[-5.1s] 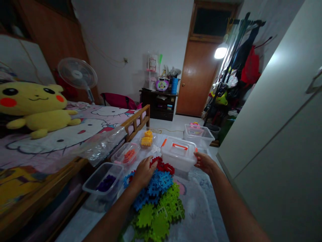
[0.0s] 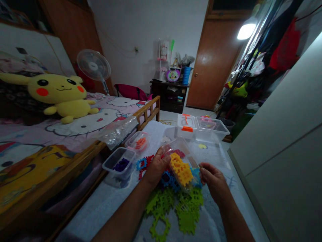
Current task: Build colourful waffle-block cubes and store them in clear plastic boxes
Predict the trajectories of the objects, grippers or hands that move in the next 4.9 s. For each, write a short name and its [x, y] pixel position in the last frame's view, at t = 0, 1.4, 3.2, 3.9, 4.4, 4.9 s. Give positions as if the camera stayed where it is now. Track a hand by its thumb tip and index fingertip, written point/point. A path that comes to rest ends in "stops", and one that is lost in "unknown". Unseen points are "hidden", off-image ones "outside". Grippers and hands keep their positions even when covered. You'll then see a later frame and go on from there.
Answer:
clear plastic clamshell box: [180, 163] [176, 166] [162, 146] [177, 164] stops
left hand: [171, 156]/[169, 142] [153, 155]/[160, 147] [161, 161]/[151, 148] [157, 150]/[159, 151] [157, 152]/[162, 153] [159, 155]/[160, 151]
right hand: [200, 168]/[200, 167] [197, 161]/[199, 159] [207, 165]/[208, 159] [204, 157]/[204, 154] [193, 155]/[192, 151] [192, 155]/[191, 154]

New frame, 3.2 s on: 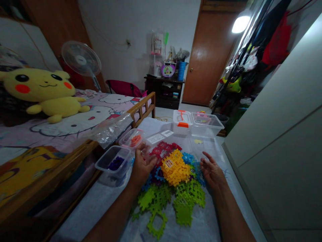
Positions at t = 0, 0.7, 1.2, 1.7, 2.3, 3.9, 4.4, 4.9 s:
clear plastic clamshell box: [157, 143] [172, 160] [171, 161] [170, 161] [165, 143] hidden [164, 126] [163, 125]
left hand: [157, 158]/[146, 145] [152, 148]/[155, 147] [153, 149]/[158, 149] [154, 152]/[156, 148] [145, 150]/[149, 146] [152, 161]/[154, 160] stops
right hand: [203, 159]/[204, 153] [199, 152]/[200, 149] [189, 150]/[188, 147] [187, 151]/[187, 150] [186, 143]/[189, 143] unknown

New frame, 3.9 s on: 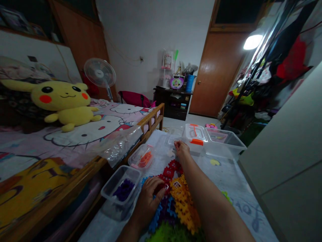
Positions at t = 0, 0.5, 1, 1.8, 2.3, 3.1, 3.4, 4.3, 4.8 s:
bunch of yellow waffle blocks: [184, 202] [184, 202] [184, 202] [191, 203] [190, 204] outside stops
small clear tub with pink clips: [143, 159] [143, 159] [143, 159] [143, 159] [145, 157] [189, 185] [193, 194] stops
small clear tub lid: [142, 156] [142, 156] [142, 156] [142, 156] [146, 153] [189, 181] [194, 191] stops
bunch of orange plastic pieces: [145, 159] [145, 159] [145, 159] [145, 159] [147, 157] [184, 181] [192, 192] stops
left hand: [165, 188]/[167, 186] [165, 189]/[166, 187] [165, 189]/[166, 186] [183, 200]/[181, 185] [147, 159]/[143, 156] [184, 171]/[184, 176] [186, 182]/[183, 172] [172, 180]/[177, 183] [182, 219]/[176, 171]

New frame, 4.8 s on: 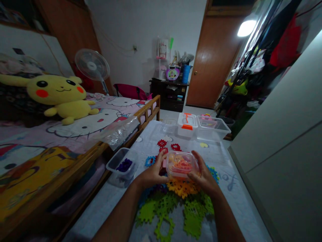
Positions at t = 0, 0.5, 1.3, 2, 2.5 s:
small clear tub with pink clips: [181, 166] [182, 167] [172, 163] [165, 161] [162, 158]
small clear tub lid: [182, 163] [184, 164] [196, 162] stops
bunch of orange plastic pieces: [181, 166] [182, 168] [171, 164] [178, 166] [181, 169]
left hand: [170, 181]/[167, 150] [178, 181]/[173, 154] [176, 169]/[172, 149] [165, 159]/[162, 142] [150, 152]/[153, 140]
right hand: [189, 170]/[193, 153] [191, 164]/[188, 162] [200, 159]/[195, 157] stops

